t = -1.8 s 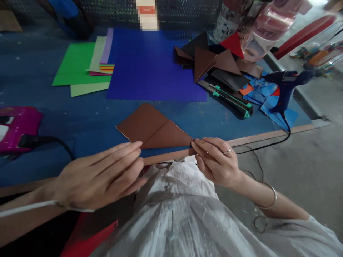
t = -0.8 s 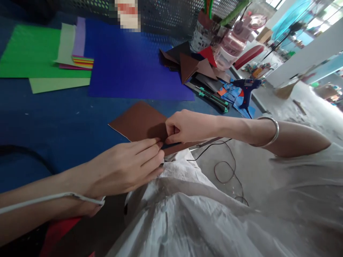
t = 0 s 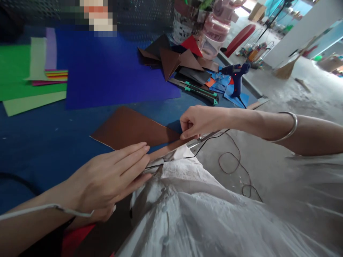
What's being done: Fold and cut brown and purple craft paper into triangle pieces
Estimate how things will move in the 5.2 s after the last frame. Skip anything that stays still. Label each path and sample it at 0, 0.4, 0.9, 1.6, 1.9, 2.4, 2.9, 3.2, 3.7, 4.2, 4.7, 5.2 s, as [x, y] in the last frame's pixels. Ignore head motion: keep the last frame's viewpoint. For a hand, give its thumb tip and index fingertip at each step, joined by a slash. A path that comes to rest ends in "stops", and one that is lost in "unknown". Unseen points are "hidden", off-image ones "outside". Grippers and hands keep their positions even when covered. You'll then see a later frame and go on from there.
brown craft paper sheet: [130, 130] [132, 129] [134, 129] [146, 127] [145, 127] [139, 130] [134, 132] [132, 134] [131, 132] [128, 133] [133, 130] [135, 118]
left hand: [140, 172]/[154, 163] [134, 173]/[150, 160] [139, 164]/[148, 159] [154, 145]/[134, 155] [147, 150]/[134, 157] [139, 156]/[119, 163] [130, 159]/[102, 171] [99, 122]/[89, 125] [119, 117]/[113, 113] [104, 98]/[106, 98] [91, 92]/[95, 93] [105, 94]/[111, 95]
right hand: [185, 138]/[189, 139] [186, 131]/[190, 133] [177, 146]/[163, 145] [177, 144]/[164, 146] [177, 143]/[164, 144] [177, 143]/[165, 144] [177, 143]/[164, 145] [178, 142]/[163, 144] [174, 139]/[158, 138] [145, 143]/[127, 104] [149, 140]/[109, 113] [137, 108]/[123, 92]

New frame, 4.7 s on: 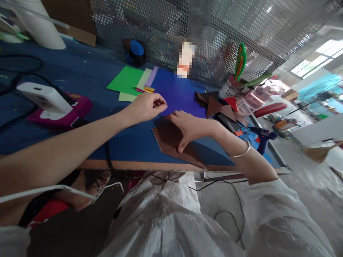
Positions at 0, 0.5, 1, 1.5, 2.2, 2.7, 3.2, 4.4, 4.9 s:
brown craft paper sheet: [171, 138] [180, 132] [181, 103] [184, 147] [181, 127] stops
left hand: [166, 107]/[165, 107] [180, 113]/[175, 113] [177, 109]/[174, 108] [167, 142]/[176, 142] [176, 130]/[175, 111] [172, 135]/[185, 140] [169, 137]/[182, 142] [168, 139]/[182, 145] [168, 136]/[181, 142]
right hand: [178, 152]/[164, 121] [183, 126]/[181, 113] [189, 111]/[188, 109] [200, 143]/[191, 144] [187, 133]/[198, 137] [188, 135]/[199, 138] [187, 136]/[198, 138] [192, 140]/[193, 123] [184, 144]/[185, 142]

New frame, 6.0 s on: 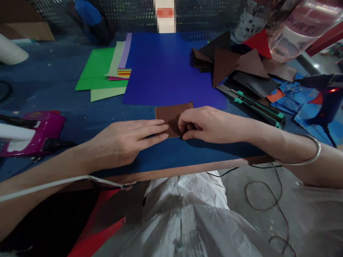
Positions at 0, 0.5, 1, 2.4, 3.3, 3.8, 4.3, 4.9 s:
left hand: [136, 139]/[167, 139] [136, 139]/[165, 137] [149, 133]/[173, 140] [145, 136]/[168, 141] [143, 135]/[173, 141] [146, 136]/[171, 143] [171, 132]/[155, 141] [184, 139]/[159, 146]
right hand: [184, 137]/[183, 135] [184, 137]/[183, 136] [184, 133]/[183, 135] [181, 134]/[191, 133] [202, 132]/[209, 131] [180, 133]/[185, 133] [186, 134]/[187, 131] [185, 134]/[186, 128]

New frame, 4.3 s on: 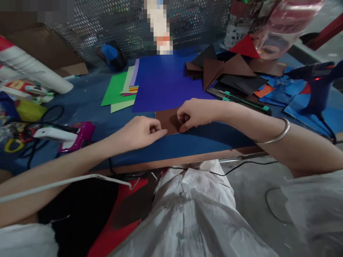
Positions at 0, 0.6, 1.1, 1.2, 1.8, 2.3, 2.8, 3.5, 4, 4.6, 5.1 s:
brown craft paper sheet: [169, 121] [170, 120] [170, 122] [170, 122] [169, 122] [170, 122] [174, 122] [171, 131] [173, 134] [176, 141] [176, 141]
black and green utility knife: [239, 101] [239, 101] [239, 101] [239, 101] [239, 101] [239, 101] [234, 98] [225, 145] [218, 160] [216, 163] [216, 166]
left hand: [168, 131]/[156, 139] [179, 136]/[158, 142] [171, 141]/[152, 143] [169, 141]/[151, 143] [162, 142]/[144, 145] [170, 112]/[167, 107] [174, 126]/[174, 105] [170, 127]/[171, 123] [175, 128]/[176, 120] [180, 142]/[197, 139] [180, 142]/[197, 138]
right hand: [182, 132]/[183, 130] [181, 132]/[182, 128] [181, 132]/[184, 128] [182, 132]/[184, 129] [182, 132]/[183, 129] [184, 123]/[182, 122] [234, 105]/[237, 97] [226, 154]/[223, 141] [220, 171]/[216, 154] [220, 172]/[204, 153] [221, 174]/[204, 155]

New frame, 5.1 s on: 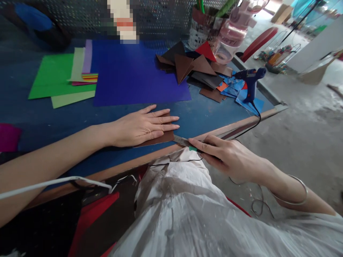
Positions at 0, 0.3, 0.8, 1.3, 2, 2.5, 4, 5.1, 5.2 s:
brown craft paper sheet: [158, 134] [159, 132] [159, 133] [158, 132] [150, 138] stops
black and green utility knife: [198, 148] [197, 148] [192, 149] [191, 150] [186, 147] [185, 149] [173, 160] [163, 162] [163, 163]
left hand: [163, 134]/[178, 129] [163, 133]/[179, 129] [163, 133]/[178, 129] [159, 134]/[175, 127] [154, 137]/[170, 129] stops
right hand: [204, 153]/[187, 141] [203, 154]/[185, 142] [199, 156]/[181, 142] [196, 155]/[179, 142] [190, 153]/[175, 139] [191, 155]/[175, 143] [182, 165]/[165, 153] [173, 169]/[155, 157] [173, 169]/[156, 157]

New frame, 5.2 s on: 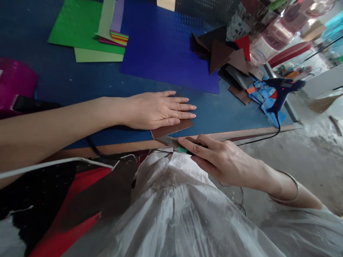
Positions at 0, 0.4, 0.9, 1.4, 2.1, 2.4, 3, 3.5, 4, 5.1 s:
brown craft paper sheet: [171, 123] [172, 123] [169, 116] [165, 116] [206, 73] [225, 52] [219, 62] [237, 51] [300, 72] [282, 67]
brown paper triangle: hidden hidden hidden hidden [178, 116] [180, 115] [175, 102] [169, 94] [194, 64] [236, 61]
black and green utility knife: [186, 149] [185, 158] [224, 93] [225, 101] stops
left hand: [180, 120]/[193, 118] [179, 120]/[194, 119] [172, 86]/[180, 79] [162, 75]/[167, 69] [173, 88]/[172, 75] [180, 134]/[184, 95] [178, 115]/[174, 85] [168, 102]/[169, 78] [189, 69]/[188, 64] [169, 82]/[170, 72]
right hand: [195, 158]/[178, 142] [195, 168]/[177, 150] [227, 102]/[221, 86] [176, 126]/[171, 99] unknown

